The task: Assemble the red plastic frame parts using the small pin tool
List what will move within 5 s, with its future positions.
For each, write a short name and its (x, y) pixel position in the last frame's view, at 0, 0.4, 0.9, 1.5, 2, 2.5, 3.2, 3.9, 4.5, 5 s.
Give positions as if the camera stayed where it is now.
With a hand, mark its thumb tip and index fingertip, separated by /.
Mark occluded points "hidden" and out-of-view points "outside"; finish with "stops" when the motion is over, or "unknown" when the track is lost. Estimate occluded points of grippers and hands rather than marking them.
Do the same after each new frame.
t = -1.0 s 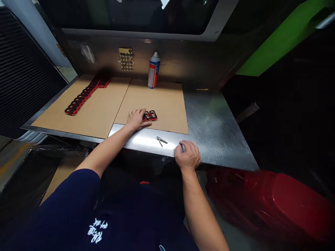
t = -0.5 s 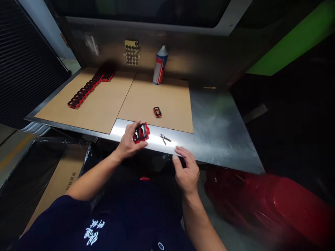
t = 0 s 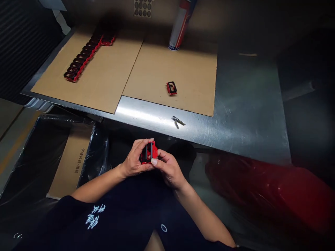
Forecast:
red and black plastic frame: (151, 152) (153, 153) (155, 155) (151, 162) (151, 162) (152, 160) (151, 160) (153, 164) (158, 160) (156, 161)
red and black plastic frame: (144, 155) (146, 155) (147, 158) hidden hidden (141, 157) (141, 159) (142, 164) stops
left hand: (154, 169)/(148, 139) (155, 171)/(150, 140) (154, 172)/(152, 144) (148, 157)/(153, 151) (149, 157)/(155, 151) (149, 160)/(155, 148) (148, 168)/(156, 147) (149, 172)/(157, 150) (148, 155)/(153, 147) (151, 163)/(153, 150)
right hand: (151, 159)/(151, 159) (153, 160)/(154, 161) (151, 162)/(154, 164) (147, 169)/(151, 169) (144, 177)/(148, 165) (145, 174)/(149, 166) (150, 174)/(150, 162) (157, 167)/(154, 165) (157, 167)/(158, 166) (155, 166)/(153, 169)

